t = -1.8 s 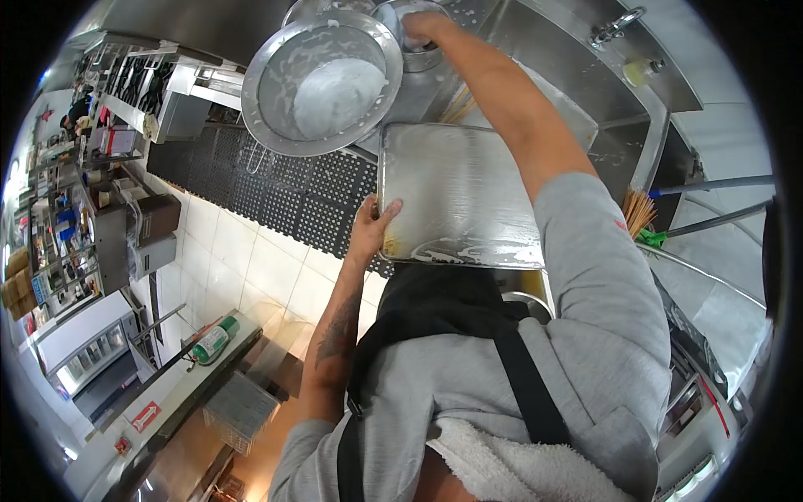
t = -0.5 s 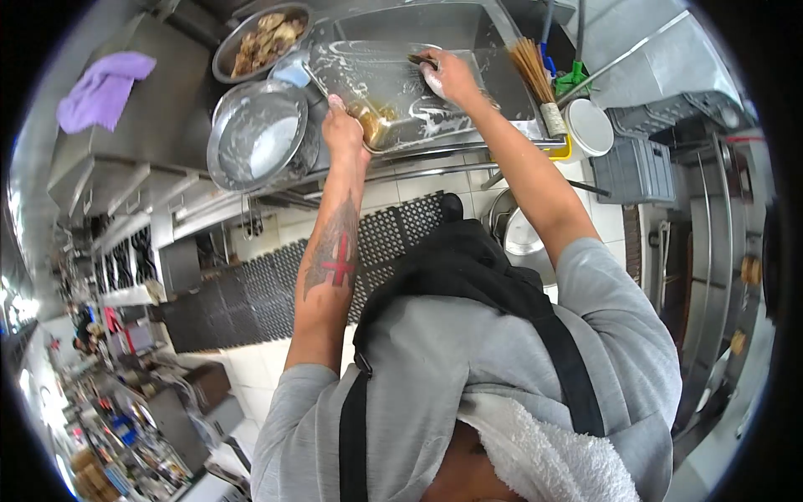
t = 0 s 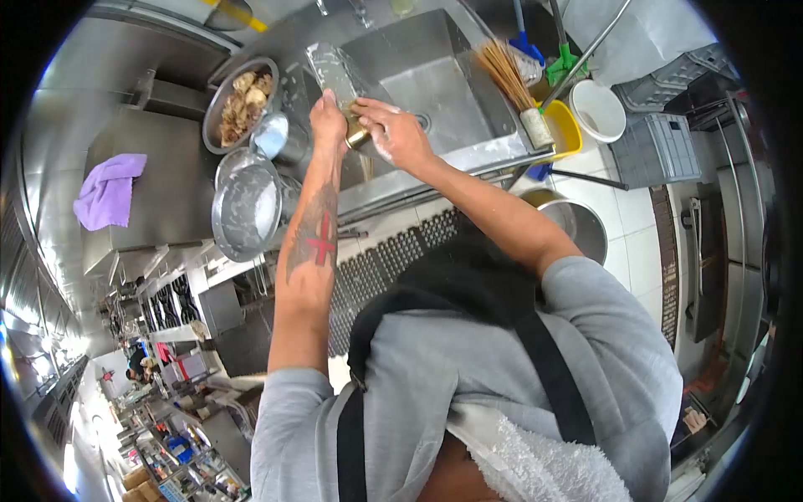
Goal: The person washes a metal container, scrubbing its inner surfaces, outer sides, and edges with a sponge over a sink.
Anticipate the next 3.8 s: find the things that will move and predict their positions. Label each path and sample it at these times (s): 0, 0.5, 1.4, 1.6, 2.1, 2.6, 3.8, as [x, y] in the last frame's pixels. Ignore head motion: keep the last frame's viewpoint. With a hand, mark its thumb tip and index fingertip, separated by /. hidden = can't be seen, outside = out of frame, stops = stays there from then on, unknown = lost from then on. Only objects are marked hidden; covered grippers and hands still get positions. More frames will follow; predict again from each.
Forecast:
rectangular stainless steel pan: [341, 95] [399, 116] [377, 111] [387, 107] [380, 110] [369, 96] [386, 87]
dark scouring sponge: [358, 110] [413, 101] [397, 70] [407, 63] [386, 60] [354, 105] hidden
left hand: [324, 89]/[343, 91] [394, 107]/[387, 125] [349, 117]/[354, 132] [357, 117]/[363, 128] [349, 117]/[359, 127] [344, 113]/[356, 118] [382, 111]/[363, 102]
right hand: [364, 122]/[354, 108] [414, 105]/[409, 100] [398, 65]/[398, 63] [408, 57]/[412, 56] [383, 61]/[383, 58] [366, 105]/[351, 103] [368, 92]/[360, 88]

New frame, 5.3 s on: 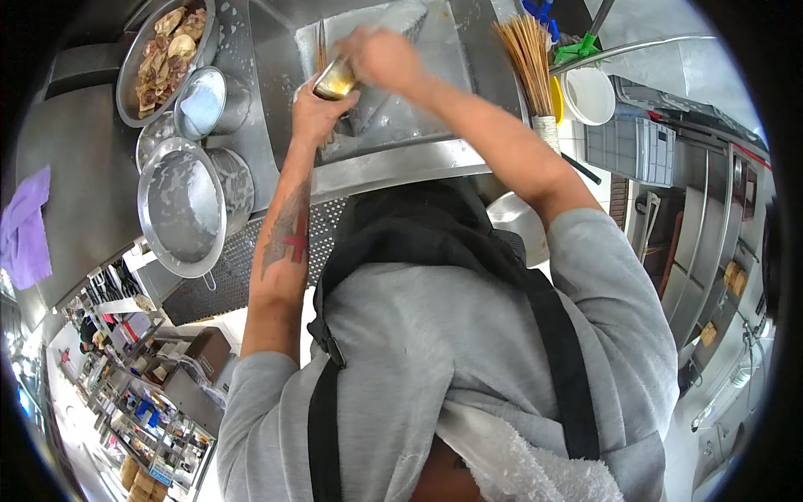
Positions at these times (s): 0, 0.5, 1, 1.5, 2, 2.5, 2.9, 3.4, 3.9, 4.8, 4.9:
rectangular stainless steel pan: [370, 82] [351, 74] [373, 76] [352, 82] [352, 86] [356, 75] [354, 83] [353, 84] [361, 61] [353, 71] [361, 54]
dark scouring sponge: hidden [356, 39] hidden hidden hidden hidden hidden hidden hidden hidden [313, 77]
left hand: [358, 97]/[346, 83] [338, 76]/[327, 73] [343, 65]/[342, 70] [306, 68]/[319, 83] [296, 68]/[311, 85] [297, 75]/[312, 87] [292, 73]/[313, 87] [279, 74]/[307, 83] [284, 62]/[310, 78] [295, 67]/[315, 65] [288, 66]/[311, 61]
right hand: [350, 54]/[337, 49] [373, 26]/[362, 22] [351, 53]/[339, 48] [356, 51]/[342, 46] [347, 53]/[342, 49] outside [341, 49]/[328, 41] [324, 52]/[318, 44] [321, 68]/[330, 64] [332, 42]/[329, 35] [328, 74]/[314, 68]

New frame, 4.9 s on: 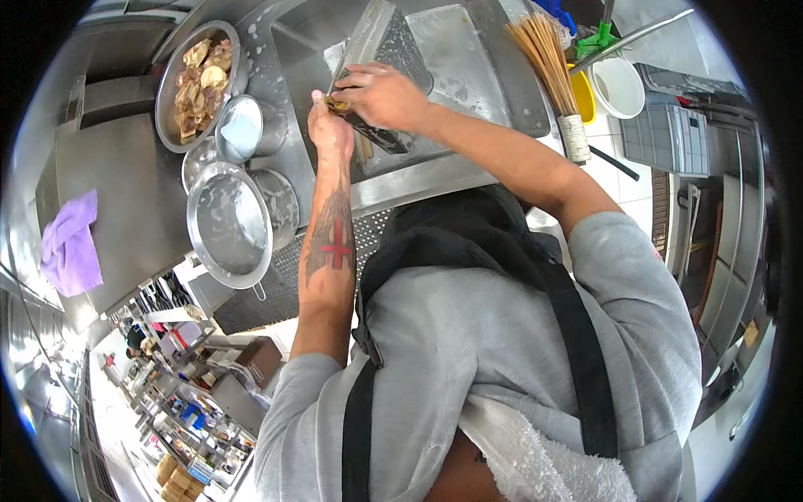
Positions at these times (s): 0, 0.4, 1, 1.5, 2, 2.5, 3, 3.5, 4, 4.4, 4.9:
rectangular stainless steel pan: [383, 73] [379, 84] [381, 84] [383, 84] [380, 89] [363, 95] [366, 103] [360, 107] [379, 88] [371, 107] [376, 86]
dark scouring sponge: [339, 100] [352, 83] [371, 58] [364, 65] [356, 72] [348, 79] hidden hidden hidden hidden [372, 64]
left hand: [316, 92]/[337, 85] [336, 78]/[352, 75] [336, 75]/[348, 70] [336, 78]/[349, 72] [327, 89]/[348, 85] [340, 95]/[356, 93] [331, 92]/[353, 89] [335, 87]/[343, 80] [372, 76]/[367, 74] [386, 103]/[357, 101] [385, 100]/[349, 96]
right hand: [352, 97]/[339, 92] [385, 70]/[373, 61] [384, 74]/[369, 67] [372, 71]/[365, 61] [373, 58]/[365, 55] [358, 68]/[348, 58] [351, 97]/[339, 88] [336, 90]/[333, 79] [340, 62]/[341, 49] [355, 65]/[357, 55] [366, 78]/[360, 75]

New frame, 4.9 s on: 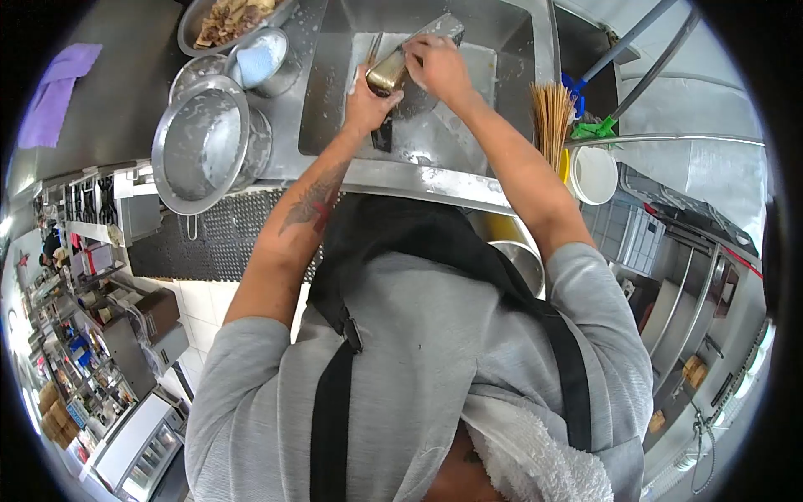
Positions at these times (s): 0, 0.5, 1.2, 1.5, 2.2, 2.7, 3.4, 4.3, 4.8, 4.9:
rectangular stainless steel pan: [404, 78] [403, 96] [404, 92] [400, 91] [395, 95] [394, 93] [395, 97] [407, 89] [414, 87] [416, 88]
dark scouring sponge: [414, 58] hidden hidden hidden hidden [385, 66] [369, 76] hidden hidden hidden
left hand: [406, 93]/[375, 75] [407, 92]/[378, 77] [405, 95]/[377, 74] [401, 90]/[372, 69] [393, 83]/[366, 69] [391, 85]/[364, 69] [390, 86]/[372, 74] [405, 91]/[388, 76] stops
right hand: [402, 66]/[398, 61] [396, 74]/[398, 69] [402, 78]/[400, 72] [404, 70]/[396, 64] [393, 70]/[390, 61] [396, 71]/[388, 63] [378, 81]/[370, 71] [408, 57]/[410, 47] [429, 32]/[434, 37] [430, 33]/[438, 38]

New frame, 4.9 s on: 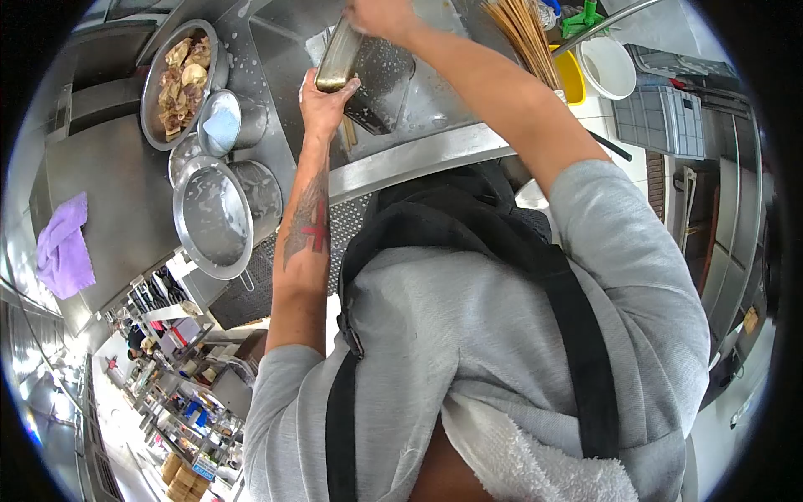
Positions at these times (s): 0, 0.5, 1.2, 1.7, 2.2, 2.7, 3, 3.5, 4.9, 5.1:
rectangular stainless steel pan: [366, 73] [353, 74] [357, 80] [357, 82] [348, 81] [357, 74] [364, 68] [370, 71] [362, 63] [361, 62]
dark scouring sponge: hidden [354, 29] hidden hidden [329, 44] [336, 53] [338, 42] [356, 5] outside outside
left hand: [357, 83]/[338, 74] [355, 77]/[332, 66] [353, 80]/[340, 65] [360, 84]/[347, 73] [297, 80]/[318, 79] [312, 72]/[329, 73] [316, 69]/[336, 75] [322, 72]/[329, 98] [311, 79]/[319, 102] [312, 77]/[321, 96]
right hand: [347, 16]/[359, 14] [349, 40]/[347, 35] [335, 54]/[334, 51] [331, 74]/[330, 71] [320, 53]/[320, 37] [336, 72]/[334, 65] [334, 61]/[333, 56] [353, 6]/[360, 7] outside outside

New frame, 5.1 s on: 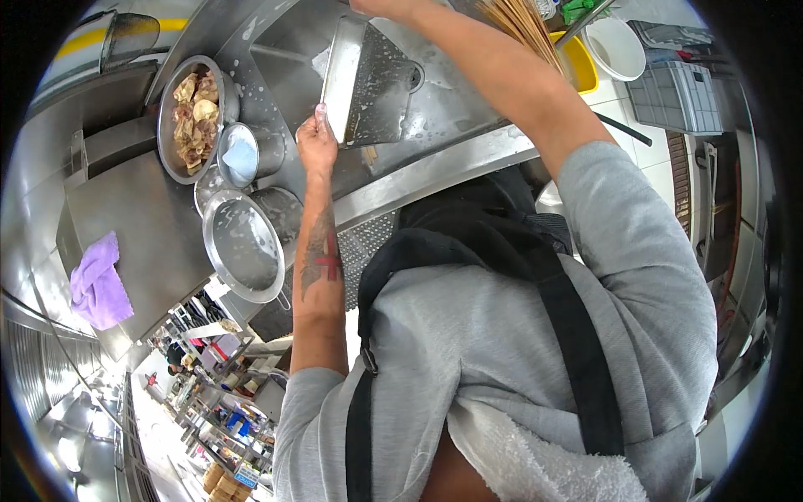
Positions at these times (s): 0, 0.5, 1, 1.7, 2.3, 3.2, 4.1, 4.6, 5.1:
rectangular stainless steel pan: [366, 83] [366, 85] [362, 84] [364, 88] [362, 94] stops
dark scouring sponge: [356, 10] [340, 21] [322, 78] [333, 31] hidden hidden hidden hidden hidden
left hand: [320, 104]/[333, 121] [323, 94]/[332, 115] [317, 98]/[324, 122] [317, 108]/[331, 102] [297, 74]/[314, 81] [303, 78]/[317, 86] [280, 76]/[315, 76] [256, 87]/[315, 77] [259, 88]/[311, 85]
right hand: [347, 1]/outside [342, 28]/[332, 29] [334, 79]/[324, 77] [336, 28]/[331, 25] [353, 29]/[351, 25] [362, 29]/[360, 26] [328, 72]/[318, 69] [327, 79]/[315, 79] [329, 76]/[321, 73]

